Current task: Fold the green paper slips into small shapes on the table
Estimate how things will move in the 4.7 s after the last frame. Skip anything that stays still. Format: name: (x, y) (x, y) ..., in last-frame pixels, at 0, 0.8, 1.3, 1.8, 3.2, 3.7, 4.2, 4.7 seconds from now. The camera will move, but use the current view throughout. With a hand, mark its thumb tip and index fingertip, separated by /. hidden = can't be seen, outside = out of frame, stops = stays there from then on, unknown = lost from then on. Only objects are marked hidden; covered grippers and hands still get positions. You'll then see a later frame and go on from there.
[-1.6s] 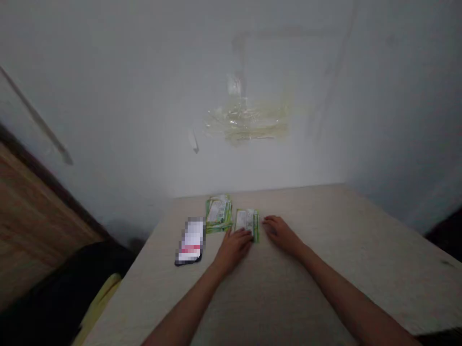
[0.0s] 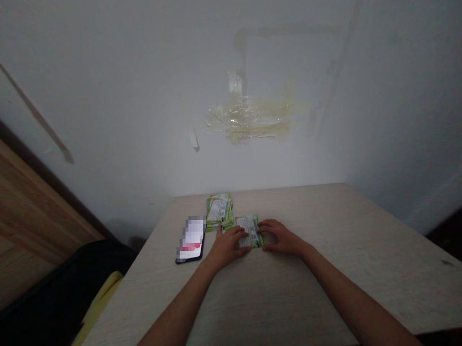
left hand: (249, 251)/(248, 236) (245, 235)/(244, 221) (244, 233)/(246, 229) (243, 235)/(247, 231) (248, 243)/(252, 238) (245, 241)/(250, 234) (245, 242)/(249, 238) (244, 239)/(247, 231)
right hand: (265, 251)/(257, 233) (264, 232)/(261, 230) (262, 230)/(258, 222) (260, 233)/(256, 229) stops

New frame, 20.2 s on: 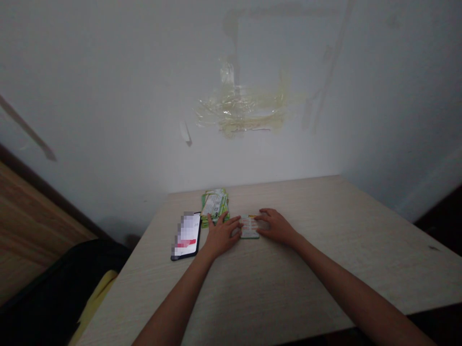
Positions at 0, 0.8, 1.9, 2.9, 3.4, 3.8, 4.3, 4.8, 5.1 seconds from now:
right hand: (258, 230)/(255, 219) (258, 231)/(254, 221) (260, 226)/(257, 225) (257, 219)/(256, 219) (257, 217)/(254, 214) (258, 221)/(255, 219) (257, 223)/(255, 219) (259, 230)/(255, 220) (261, 234)/(255, 220)

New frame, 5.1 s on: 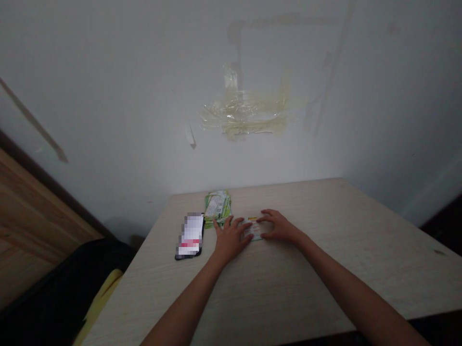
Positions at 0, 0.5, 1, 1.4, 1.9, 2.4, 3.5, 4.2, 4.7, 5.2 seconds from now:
right hand: (263, 236)/(257, 222) (264, 239)/(258, 222) (264, 232)/(261, 231) (262, 228)/(259, 228) (259, 221)/(257, 221) (258, 220)/(255, 216) (260, 225)/(257, 218) (262, 235)/(257, 219) (263, 241)/(258, 219) (263, 232)/(261, 231)

